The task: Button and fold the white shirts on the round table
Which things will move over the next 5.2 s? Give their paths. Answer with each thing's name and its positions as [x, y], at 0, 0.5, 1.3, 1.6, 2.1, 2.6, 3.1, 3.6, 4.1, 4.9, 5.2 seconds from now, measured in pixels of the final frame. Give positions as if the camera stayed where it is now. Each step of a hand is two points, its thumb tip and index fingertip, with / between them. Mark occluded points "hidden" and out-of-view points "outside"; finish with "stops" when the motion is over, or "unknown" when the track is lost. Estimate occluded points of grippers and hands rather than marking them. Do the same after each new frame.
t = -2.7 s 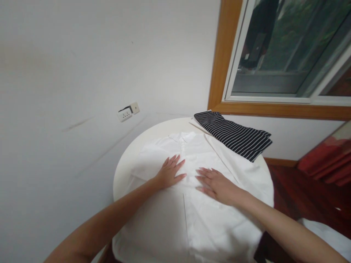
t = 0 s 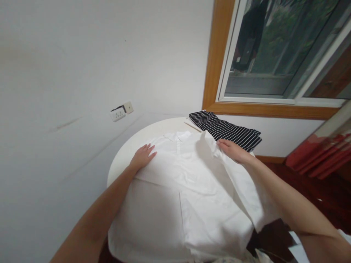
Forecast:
left hand: [155, 153]/[154, 147] [155, 154]/[153, 147] [155, 154]/[154, 147] [155, 154]/[153, 147] [153, 153]/[153, 153] [154, 183]/[149, 186] [145, 180]/[138, 188] [142, 176]/[138, 180] [142, 176]/[138, 182] [145, 182]/[143, 184] [140, 184]/[138, 186]
right hand: [217, 144]/[217, 150] [204, 160]/[201, 160] [213, 176]/[215, 180] [181, 172]/[188, 180] [198, 144]/[195, 145] [206, 137]/[205, 138] [211, 129]/[210, 129] [222, 149]/[218, 148] [224, 154]/[221, 152] [211, 135]/[214, 135] [209, 133]/[212, 132]

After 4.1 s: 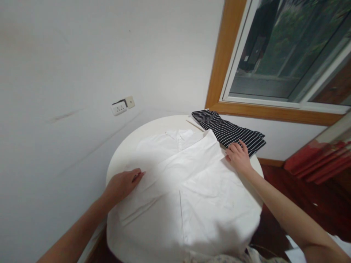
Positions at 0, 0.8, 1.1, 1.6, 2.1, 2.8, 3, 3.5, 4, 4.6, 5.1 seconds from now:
left hand: [143, 174]/[138, 180] [145, 180]/[143, 181] [141, 182]/[138, 184] [138, 184]/[136, 185] [137, 183]/[134, 188] [136, 183]/[130, 188] [138, 182]/[135, 178] [169, 187]/[176, 174] [169, 188]/[176, 174] [179, 175]/[179, 171] outside
right hand: [228, 155]/[225, 153] [215, 135]/[218, 136] [212, 133]/[215, 133] [210, 128]/[214, 135] [209, 134]/[211, 134] [208, 132]/[211, 133] [209, 135]/[209, 132] [185, 158]/[183, 149] [199, 142]/[200, 136] [191, 140]/[191, 139] [191, 139]/[193, 140]

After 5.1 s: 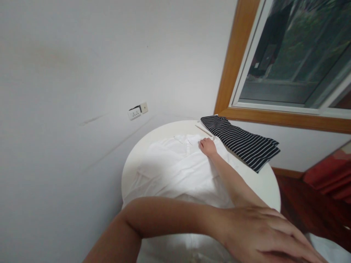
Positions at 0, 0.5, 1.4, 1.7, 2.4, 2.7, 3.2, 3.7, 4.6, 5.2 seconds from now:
left hand: outside outside outside/[310, 259] outside/[304, 244] outside/[299, 241] outside/[299, 242] outside/[303, 251] [284, 249]/[282, 219] [269, 244]/[279, 223] [184, 150]/[189, 148]
right hand: [200, 143]/[202, 144] [204, 142]/[205, 143] [204, 142]/[204, 143] [204, 141]/[205, 143] [204, 141]/[205, 143] [204, 141]/[205, 143] [205, 141]/[205, 143] [205, 141]/[205, 143] [205, 141]/[205, 143] [208, 140]/[205, 137]

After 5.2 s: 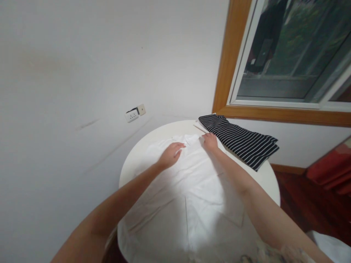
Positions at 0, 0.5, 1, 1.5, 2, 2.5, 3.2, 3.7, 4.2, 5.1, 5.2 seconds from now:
white button-up shirt: [186, 193] [185, 191] [186, 187] [185, 184] [185, 182] [186, 188] stops
left hand: [181, 151]/[186, 148] [160, 142]/[157, 139] [161, 138]/[160, 136] [162, 125]/[161, 125] [153, 135]/[153, 133] [152, 165]/[157, 164] [148, 138]/[143, 138] [150, 142]/[147, 144] [149, 144]/[149, 140] [170, 151]/[171, 146] [167, 151]/[167, 145]
right hand: [206, 139]/[203, 137] [204, 138]/[206, 136] [207, 131]/[208, 129] [209, 120]/[209, 119] [215, 129]/[213, 127] [216, 164]/[210, 162] [218, 134]/[222, 134] [215, 136]/[219, 138] [217, 139]/[217, 140] [194, 150]/[195, 144] [200, 147]/[201, 142]

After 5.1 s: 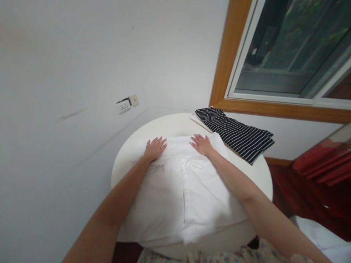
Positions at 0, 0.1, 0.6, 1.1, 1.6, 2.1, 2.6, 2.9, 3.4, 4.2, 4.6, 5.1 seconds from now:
white button-up shirt: [183, 184] [183, 184] [181, 182] [176, 171] [177, 166] [177, 166] [178, 167] [177, 167] [176, 164] [177, 148] stops
left hand: [166, 146]/[166, 140] [163, 146]/[162, 140] [154, 147]/[153, 140] [151, 141]/[150, 136] [177, 182]/[184, 171] [173, 195]/[186, 191] [179, 197]/[186, 193] [175, 215]/[181, 205] [156, 203]/[167, 193] [129, 143]/[129, 142] [140, 139]/[135, 139] [144, 136]/[141, 131]
right hand: [191, 144]/[191, 138] [197, 142]/[198, 136] [199, 140]/[200, 135] [195, 135]/[195, 132] [194, 175]/[188, 166] [201, 200]/[192, 188] [199, 201]/[194, 197] [202, 214]/[194, 203] [219, 191]/[207, 185] [223, 135]/[223, 137] [209, 134]/[212, 134] [209, 134]/[209, 130]

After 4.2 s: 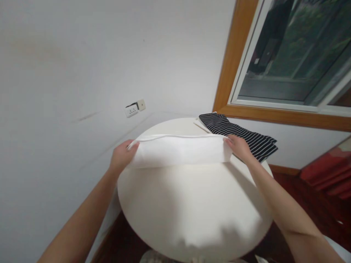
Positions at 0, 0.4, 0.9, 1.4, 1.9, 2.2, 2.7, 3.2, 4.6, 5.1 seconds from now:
white button-up shirt: [181, 150] [180, 149] [179, 149] [178, 150] [178, 150] [178, 150] [178, 150] [178, 150] [219, 168] [234, 121]
left hand: [137, 144]/[136, 143] [146, 141]/[142, 141] [150, 138]/[147, 133] [180, 152]/[181, 145] [168, 150]/[170, 145] [156, 150]/[155, 144] [144, 147]/[140, 142] [140, 147]/[134, 148] [165, 158]/[171, 152] [195, 93]/[195, 92]
right hand: [226, 139]/[226, 141] [213, 138]/[216, 138] [212, 138]/[213, 134] [181, 152]/[182, 145] [197, 147]/[196, 142] [204, 145]/[205, 140] [206, 144]/[208, 140] [214, 142]/[220, 143] [270, 149]/[274, 147] unknown

